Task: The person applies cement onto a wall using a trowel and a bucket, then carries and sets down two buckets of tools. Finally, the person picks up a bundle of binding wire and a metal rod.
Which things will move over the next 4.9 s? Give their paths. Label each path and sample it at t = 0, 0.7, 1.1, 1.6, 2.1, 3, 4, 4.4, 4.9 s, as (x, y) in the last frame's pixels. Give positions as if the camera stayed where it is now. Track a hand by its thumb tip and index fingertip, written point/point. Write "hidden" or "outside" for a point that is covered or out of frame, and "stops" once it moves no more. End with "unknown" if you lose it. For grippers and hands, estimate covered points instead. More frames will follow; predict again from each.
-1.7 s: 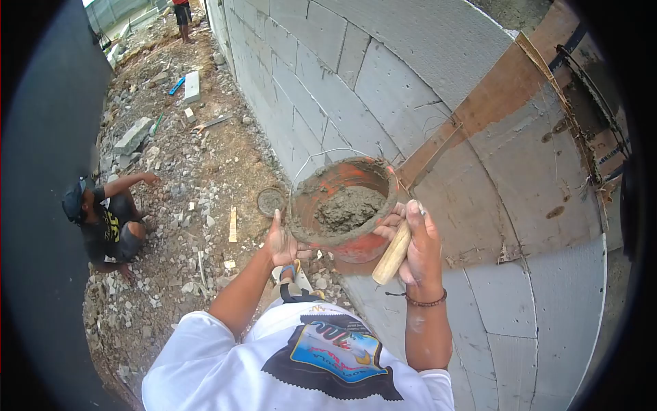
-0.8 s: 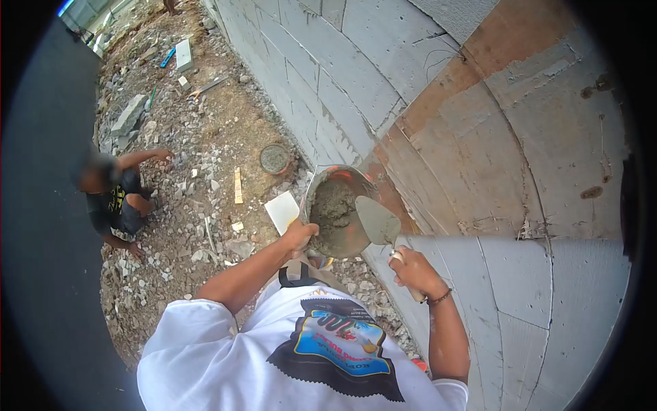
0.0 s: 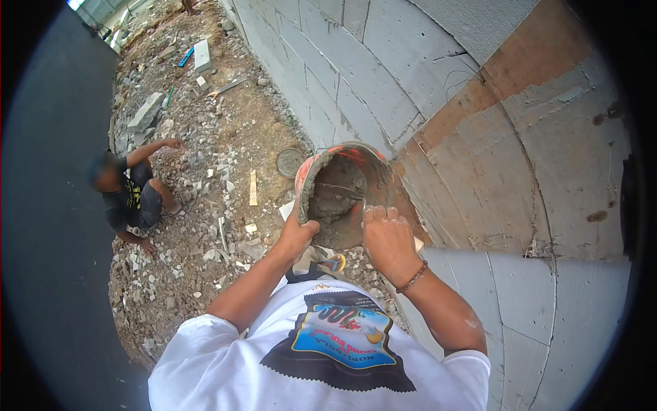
orange cement bucket: (342, 195) (342, 188) (355, 205) (371, 207) (387, 208) (372, 229) (384, 215) (392, 206) (391, 205)
wooden-handled trowel: (372, 209) (353, 218) (378, 224) (428, 239) hidden (420, 239) (441, 241) (459, 243) hidden
left hand: (318, 226)/(305, 192) (323, 230)/(307, 177) (326, 234)/(310, 191) (336, 240)/(348, 219) (349, 241)/(361, 224) (353, 251)/(339, 208) unknown
right hand: (373, 222)/(378, 214) (350, 229)/(359, 222) (380, 244)/(391, 234) (456, 263)/(464, 253) unknown

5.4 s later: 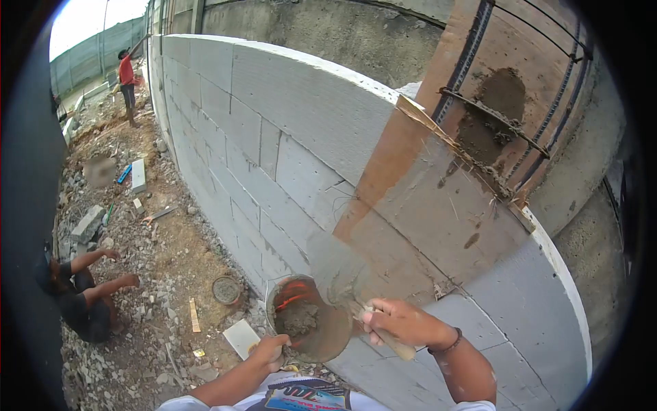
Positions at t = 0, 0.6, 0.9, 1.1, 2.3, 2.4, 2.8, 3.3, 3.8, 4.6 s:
orange cement bucket: (307, 317) (289, 316) (291, 307) (291, 301) (272, 304) (267, 302) (278, 302) (298, 309) (312, 303) (318, 309)
wooden-handled trowel: (355, 301) (316, 304) (311, 298) (304, 315) (287, 306) (299, 302) (293, 309) (326, 332) (324, 334) (347, 324)
left hand: (291, 339)/(294, 332) (290, 334)/(263, 312) (290, 328)/(263, 302) (289, 322)/(263, 295) (273, 325)/(246, 302) (271, 327)/(244, 302) (278, 329)/(254, 299) (295, 336)/(280, 300) (304, 331)/(281, 295) (303, 332)/(282, 312)
right hand: (374, 311)/(373, 317) (313, 319)/(322, 318) (307, 319)/(317, 316) (305, 325)/(313, 321) (297, 325)/(299, 314) (300, 316)/(305, 311) (298, 327)/(304, 321) (326, 332)/(330, 331) (317, 338)/(321, 335) (357, 338)/(361, 328)

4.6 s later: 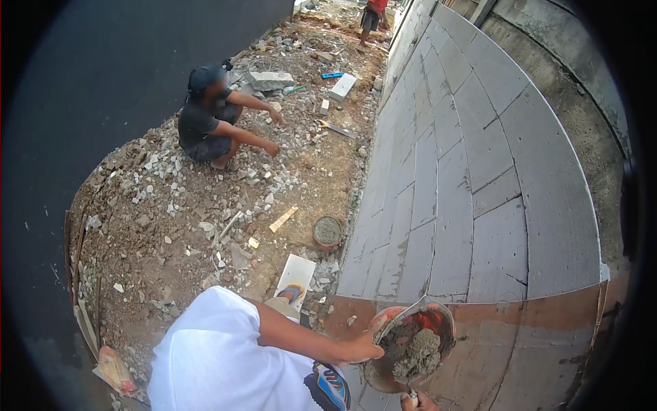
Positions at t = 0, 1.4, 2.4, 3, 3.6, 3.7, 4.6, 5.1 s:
orange cement bucket: (409, 346) (384, 327) (397, 318) (398, 306) (400, 299) (399, 304) (395, 136) (367, 322)
wooden-handled trowel: (413, 379) (419, 372) (411, 327) (404, 331) (401, 318) (399, 319) (389, 366) (386, 341)
left hand: (382, 350)/(382, 316) (357, 334)/(361, 325) (365, 312)/(375, 298) (368, 303)/(380, 279) (366, 307)/(378, 273) (364, 312)/(377, 278) (368, 144)/(366, 148) (348, 308)/(345, 310)
right hand: (407, 395)/(414, 390) (419, 382)/(409, 379) (395, 335)/(396, 337) (388, 346)/(388, 342) (390, 330)/(396, 329) (388, 326)/(394, 326) (370, 378)/(374, 372) (362, 354)/(364, 352)

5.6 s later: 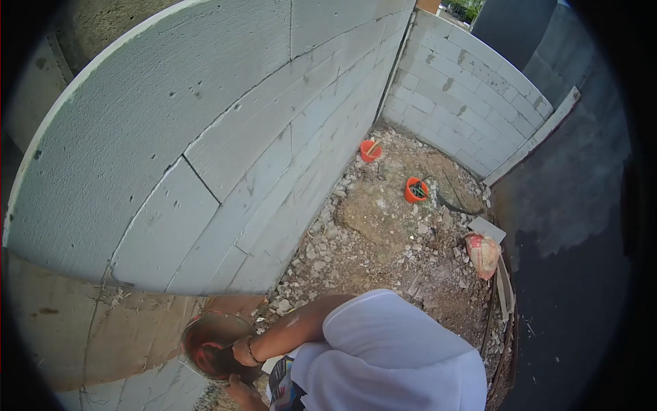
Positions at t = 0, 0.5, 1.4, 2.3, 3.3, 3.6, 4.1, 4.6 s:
orange cement bucket: (221, 346) (211, 369) outside (200, 402) (186, 391) (185, 393) (181, 400) outside
wooden-handled trowel: (216, 349) (218, 347) outside (185, 406) (181, 386) (194, 404) (218, 382) outside
left hand: (235, 373)/(231, 369) (234, 385)/(205, 387) outside outside outside outside outside outside
right hand: (249, 355)/(249, 352) (224, 349)/(225, 343) outside/(117, 406) (192, 406)/(198, 400) (202, 383)/(190, 377) (197, 387)/(183, 388) (207, 391)/(214, 389) outside

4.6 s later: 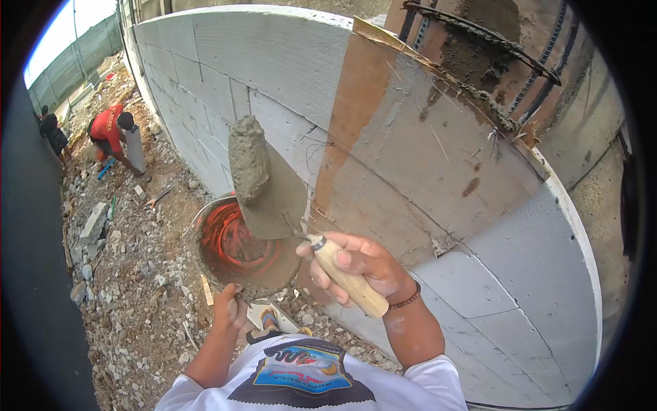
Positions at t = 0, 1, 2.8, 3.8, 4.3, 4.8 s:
orange cement bucket: (248, 245) (222, 245) (179, 244) (130, 186) (184, 199) (184, 199)
wooden-handled trowel: (298, 226) (607, 133) (376, 275) hidden hidden (266, 280)
left hand: (241, 285)/(240, 275) (215, 277)/(216, 274) (179, 256)/(182, 255) (157, 229)/(155, 231) unknown
right hand: (344, 248)/(303, 247) (611, 185)/(610, 169) (356, 309)/(356, 305) (312, 324)/(311, 325) unknown

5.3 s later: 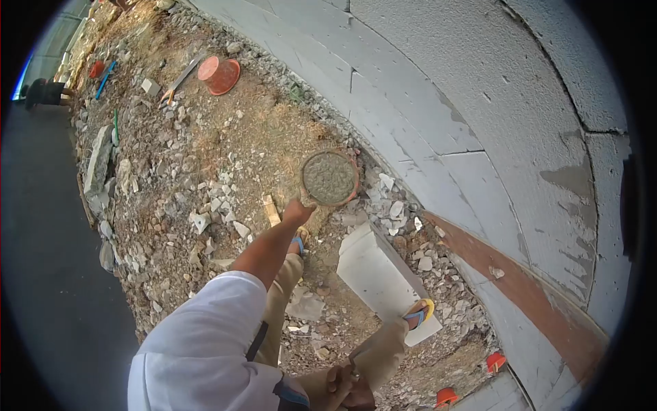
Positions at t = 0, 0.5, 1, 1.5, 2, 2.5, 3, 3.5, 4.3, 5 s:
wooden-handled trowel: (476, 376) (484, 406) outside hidden hidden hidden hidden hidden hidden hidden
orange cement bucket: (331, 178) (324, 184) (348, 268) (470, 404) outside hidden hidden hidden hidden hidden
left hand: (315, 203)/(300, 195) (335, 191)/(325, 183) (385, 305)/(375, 323) unknown
right hand: (350, 381)/(344, 375) outside/(382, 410) outside unknown

